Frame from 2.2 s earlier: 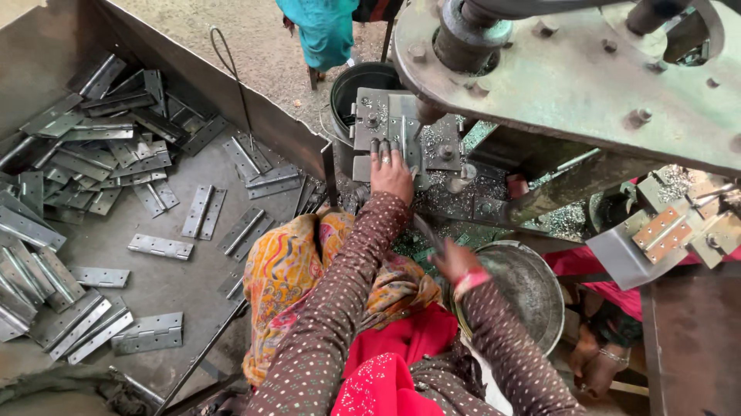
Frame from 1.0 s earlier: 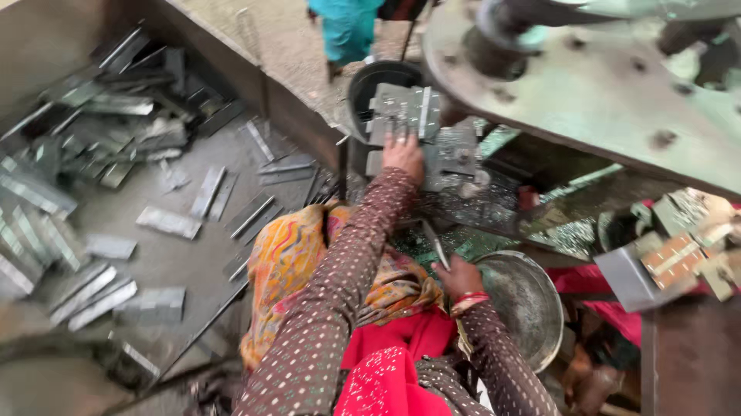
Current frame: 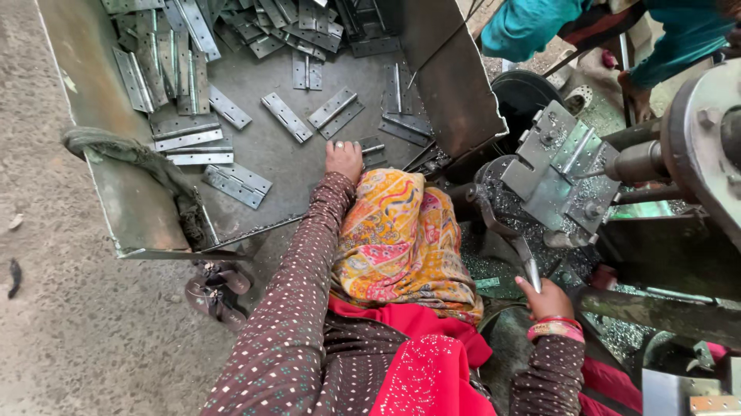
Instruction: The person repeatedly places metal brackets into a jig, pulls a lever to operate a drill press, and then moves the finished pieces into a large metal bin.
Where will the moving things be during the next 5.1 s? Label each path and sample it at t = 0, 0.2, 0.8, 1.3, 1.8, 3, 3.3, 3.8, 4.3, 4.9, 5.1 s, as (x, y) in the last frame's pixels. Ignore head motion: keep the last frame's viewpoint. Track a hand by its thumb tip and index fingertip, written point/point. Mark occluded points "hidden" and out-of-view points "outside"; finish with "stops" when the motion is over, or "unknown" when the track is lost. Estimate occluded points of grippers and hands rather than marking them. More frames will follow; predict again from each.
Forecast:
metal drill press lever: (520, 246) (520, 244) (519, 246) (520, 253) (516, 252) (519, 260) (510, 259) (512, 258) (505, 262) stops
open steel hinge: (368, 151) (359, 149) (335, 161) (411, 160) (528, 159) (541, 207) (547, 192) (549, 186) (547, 176) (558, 177) (567, 167)
left hand: (358, 154)/(357, 146) (348, 156)/(344, 154) (332, 137)/(334, 120) (325, 164)/(312, 159) (519, 157)/(519, 141) (526, 237)/(526, 212) (533, 214)/(534, 194) (532, 214)/(532, 195) (526, 210)/(523, 198) (529, 211)/(529, 199) (532, 206)/(534, 192)
right hand: (519, 278)/(530, 294) (519, 277)/(529, 291) (518, 278)/(528, 289) (513, 277)/(526, 289) (509, 277)/(522, 289) (508, 276)/(522, 288) (500, 280)/(512, 293) (500, 280)/(515, 292) (499, 282)/(513, 291) (494, 287)/(508, 298) (493, 288)/(503, 301)

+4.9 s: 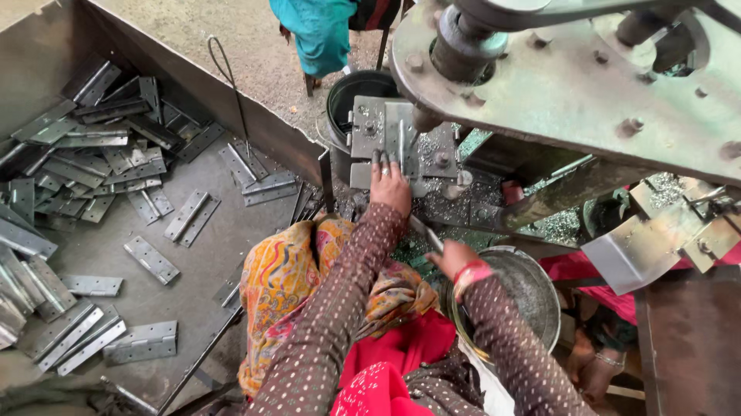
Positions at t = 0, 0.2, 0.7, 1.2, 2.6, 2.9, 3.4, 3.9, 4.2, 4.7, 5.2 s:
open steel hinge: (402, 139) (402, 127) (400, 121) (400, 136) (400, 166) (403, 160) (403, 159) (406, 154) (401, 138) (404, 138) (405, 130)
left hand: (401, 180)/(397, 169) (401, 174)/(397, 161) (396, 160)/(393, 150) (394, 188)/(393, 185) (412, 193)/(391, 170) (405, 190)/(398, 179) (414, 190)/(399, 171) (407, 185)/(397, 170) (405, 175)/(396, 161) (401, 185)/(399, 169) (403, 176)/(401, 164)
right hand: (428, 254)/(446, 254) (426, 257)/(444, 260) (426, 251)/(446, 255) (433, 233)/(449, 231) (440, 221)/(455, 217) (437, 224)/(452, 219) (432, 228)/(449, 223) (426, 264)/(443, 259) (428, 248)/(447, 243) (430, 254)/(447, 250) (427, 258)/(444, 254)

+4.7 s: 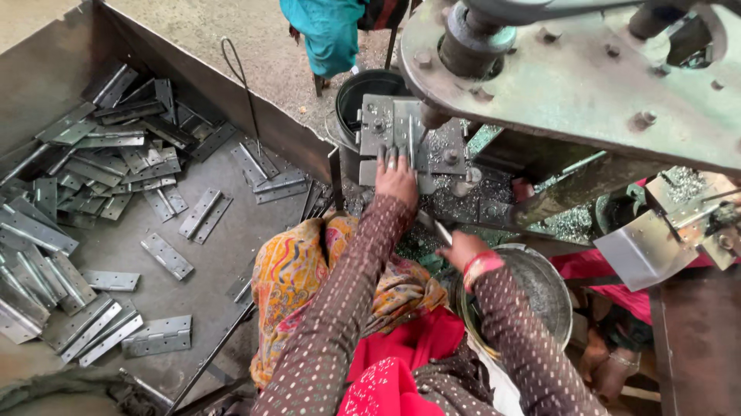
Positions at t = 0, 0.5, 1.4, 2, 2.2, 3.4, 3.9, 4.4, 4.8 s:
open steel hinge: (410, 138) (411, 130) (403, 115) (403, 115) (403, 115) (403, 115) (405, 116) (407, 103) hidden
open steel hinge: (241, 288) (241, 288) (236, 268) (233, 259) (234, 262) (388, 166) (407, 164) (407, 149) (404, 138)
left hand: (408, 184)/(405, 169) (409, 175)/(408, 164) (246, 243)/(243, 239) (242, 263)/(239, 262) (225, 254)/(221, 243) (372, 170)/(363, 154) (418, 186)/(400, 172) (407, 185)/(401, 168) (404, 179)/(399, 164)
right hand: (437, 253)/(454, 249) (434, 257)/(451, 254) (442, 239)/(466, 243) (442, 239)/(465, 243) (444, 239)/(466, 243) (431, 247)/(452, 248) (433, 242)/(454, 244) (434, 247)/(454, 247) (431, 264)/(450, 263)

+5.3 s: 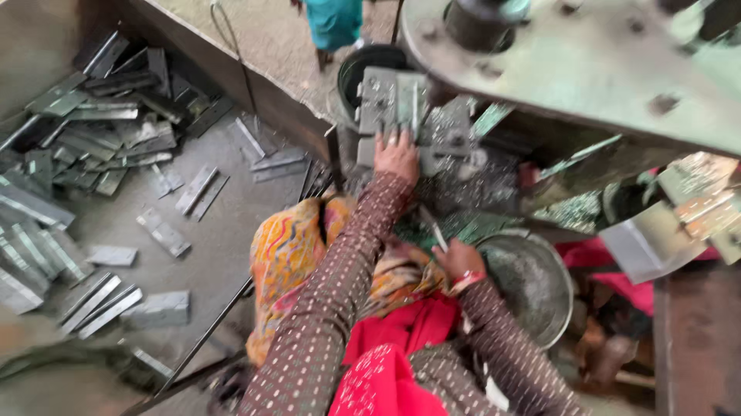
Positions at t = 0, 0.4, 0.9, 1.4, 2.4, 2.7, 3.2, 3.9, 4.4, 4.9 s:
metal drill press lever: (432, 226) (435, 216) (439, 211) (444, 212) (433, 224) (431, 226) (434, 219) (439, 217) (425, 206) (396, 166)
open steel hinge: (412, 110) (413, 93) (414, 153) (392, 156) (415, 145) (410, 119) (413, 105) (419, 82) (410, 97) (410, 97)
open steel hinge: (203, 192) (203, 192) (203, 192) (203, 192) (203, 192) (203, 192) (203, 192) (203, 192) (188, 188) (209, 201)
left hand: (413, 152)/(409, 141) (409, 134)/(407, 125) (413, 186)/(415, 173) (432, 154)/(421, 147) (416, 170)/(408, 157) (413, 153)/(407, 139) (411, 150)/(411, 145) (410, 140)/(409, 134) (190, 185)/(183, 176) (217, 239)/(210, 234)
right hand: (433, 243)/(452, 246) (437, 240)/(454, 243) (451, 200)/(471, 194) (478, 194)/(496, 186) (437, 245)/(454, 237) (436, 244)/(451, 243) (435, 242)/(452, 241) (439, 243)/(457, 246) (436, 231)/(454, 232) (410, 196)/(425, 173)

